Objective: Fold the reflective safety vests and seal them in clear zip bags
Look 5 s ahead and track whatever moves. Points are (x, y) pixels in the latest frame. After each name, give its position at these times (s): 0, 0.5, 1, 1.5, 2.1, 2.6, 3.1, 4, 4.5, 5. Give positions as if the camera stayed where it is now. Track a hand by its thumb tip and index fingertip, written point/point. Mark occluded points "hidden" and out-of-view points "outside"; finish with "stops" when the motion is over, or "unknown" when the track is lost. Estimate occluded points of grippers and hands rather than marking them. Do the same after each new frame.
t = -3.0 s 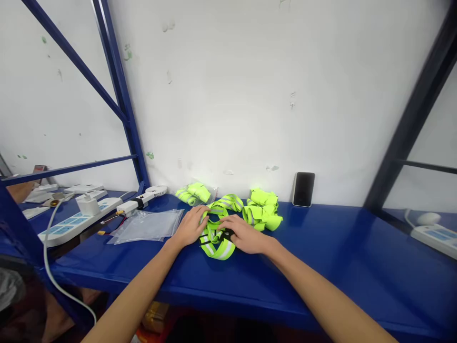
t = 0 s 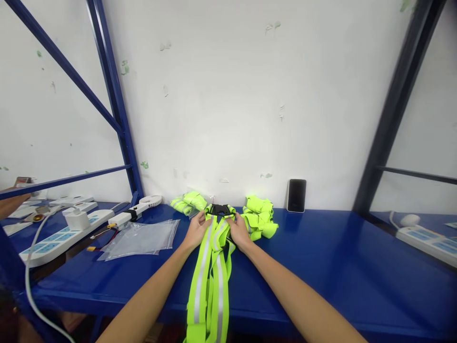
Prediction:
neon yellow reflective strap vest: (211, 267) (209, 273) (209, 275) (207, 278) (207, 278) (205, 271) (214, 256) (213, 239) stops
left hand: (215, 219)/(213, 212) (212, 224)/(211, 211) (207, 217)/(211, 213) (208, 221)/(212, 213) (209, 221)/(209, 215) (210, 217)/(215, 209) (212, 219)/(216, 216) (211, 218)/(207, 203) (211, 219)/(210, 208) (217, 218)/(217, 211)
right hand: (227, 217)/(226, 214) (223, 222)/(227, 206) (223, 219)/(223, 209) (226, 219)/(225, 209) (222, 217)/(217, 219) (224, 224)/(223, 210) (229, 217)/(223, 207) (217, 223)/(218, 215) (218, 224)/(221, 216) (223, 218)/(226, 210)

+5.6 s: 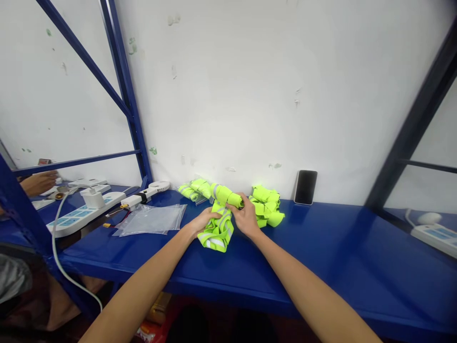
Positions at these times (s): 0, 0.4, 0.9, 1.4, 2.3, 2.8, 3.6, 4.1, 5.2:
neon yellow reflective strap vest: (221, 220) (214, 221) (218, 222) (223, 218) (228, 207) (220, 212) (228, 211) (220, 217) (222, 211)
left hand: (224, 218)/(224, 213) (220, 214)/(222, 211) (220, 213)/(223, 207) (225, 219)/(227, 209) (225, 220)/(227, 203) (223, 217)/(225, 210) (225, 215)/(217, 199) (217, 205)/(218, 199) (218, 201)/(220, 199)
right hand: (231, 206)/(230, 200) (235, 215)/(220, 205) (228, 209)/(230, 194) (224, 214)/(224, 206) (234, 201)/(234, 199) (230, 213)/(225, 197) (236, 214)/(233, 201) (224, 207)/(223, 206) (223, 207)/(228, 206)

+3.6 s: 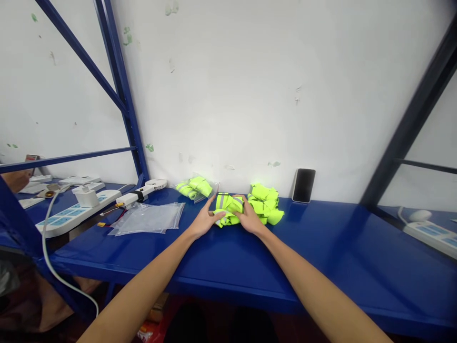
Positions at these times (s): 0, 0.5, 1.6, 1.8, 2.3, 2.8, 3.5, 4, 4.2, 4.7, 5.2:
neon yellow reflective strap vest: (228, 209) (220, 215) (222, 209) (221, 208) (218, 210) (220, 216) (221, 213) (223, 208) (227, 208) (231, 211) (223, 215)
clear zip bag: (149, 218) (149, 218) (149, 218) (149, 218) (149, 218) (149, 218) (150, 218) (186, 204) (193, 203) (198, 208) (192, 213)
left hand: (225, 213)/(216, 196) (217, 203)/(218, 197) (218, 198)/(220, 196) (216, 197)/(222, 203) (214, 199)/(214, 205) (214, 201)/(218, 206) (184, 214)/(181, 204) (204, 202)/(209, 197) (211, 200)/(216, 193) (227, 224)/(228, 198) (225, 234)/(218, 197)
right hand: (235, 212)/(233, 199) (224, 205)/(223, 203) (223, 205)/(228, 204) (222, 203)/(227, 206) (218, 204)/(213, 195) (215, 216)/(217, 205) (224, 212)/(224, 206) (227, 205)/(229, 198) (227, 205)/(229, 198) (231, 204)/(232, 200) (225, 214)/(223, 210)

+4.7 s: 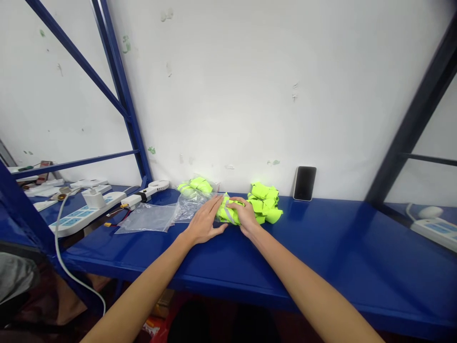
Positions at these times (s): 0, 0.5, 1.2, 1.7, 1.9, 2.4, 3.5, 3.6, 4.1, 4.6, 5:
neon yellow reflective strap vest: (229, 211) (221, 215) (220, 213) (218, 212) (218, 213) (213, 209) (216, 214) (215, 213) (214, 216) (205, 215) (204, 219)
clear zip bag: (194, 209) (188, 214) (190, 212) (189, 213) (189, 212) (194, 209) (204, 214) (204, 214) (205, 215) (204, 214) (203, 218)
left hand: (225, 223)/(226, 198) (224, 233)/(217, 197) (219, 224)/(220, 203) (219, 225)/(218, 199) (221, 227)/(219, 200) (222, 223)/(210, 193) (225, 231)/(219, 198) (225, 232)/(220, 198) (224, 235)/(219, 199) (228, 233)/(223, 198) (232, 240)/(231, 202)
right hand: (229, 204)/(230, 200) (223, 213)/(221, 210) (224, 213)/(228, 201) (219, 213)/(223, 201) (221, 214)/(226, 207) (225, 205)/(220, 198) (221, 212)/(224, 212) (223, 212)/(225, 213) (215, 215)/(221, 213) (215, 213)/(223, 218) (217, 212)/(220, 217)

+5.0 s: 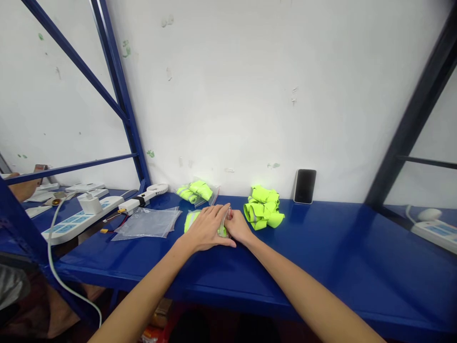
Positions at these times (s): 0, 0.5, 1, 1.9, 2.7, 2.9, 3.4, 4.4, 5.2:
left hand: (234, 247)/(232, 206) (218, 208)/(223, 203) (217, 202)/(220, 202) (210, 199)/(212, 203) (213, 202)/(214, 205) (212, 202)/(215, 203) (216, 206)/(216, 211) (215, 205)/(214, 208) (213, 202)/(213, 207)
right hand: (218, 217)/(221, 222) (225, 204)/(221, 214) (226, 220)/(225, 219) (219, 222)/(221, 227) (222, 216)/(215, 215) (224, 216)/(219, 212) (222, 214)/(218, 217) stops

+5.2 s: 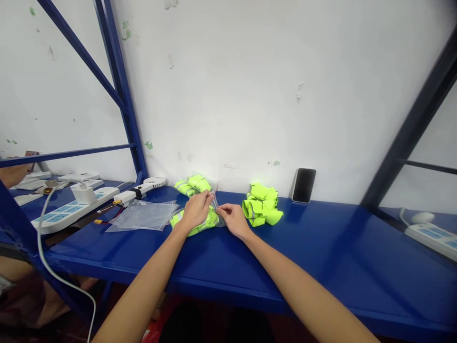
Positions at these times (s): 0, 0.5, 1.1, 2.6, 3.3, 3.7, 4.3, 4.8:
right hand: (217, 209)/(215, 211) (218, 209)/(216, 213) (219, 208)/(218, 211) (219, 206)/(217, 210) (219, 206)/(216, 209) (221, 217)/(220, 219) stops

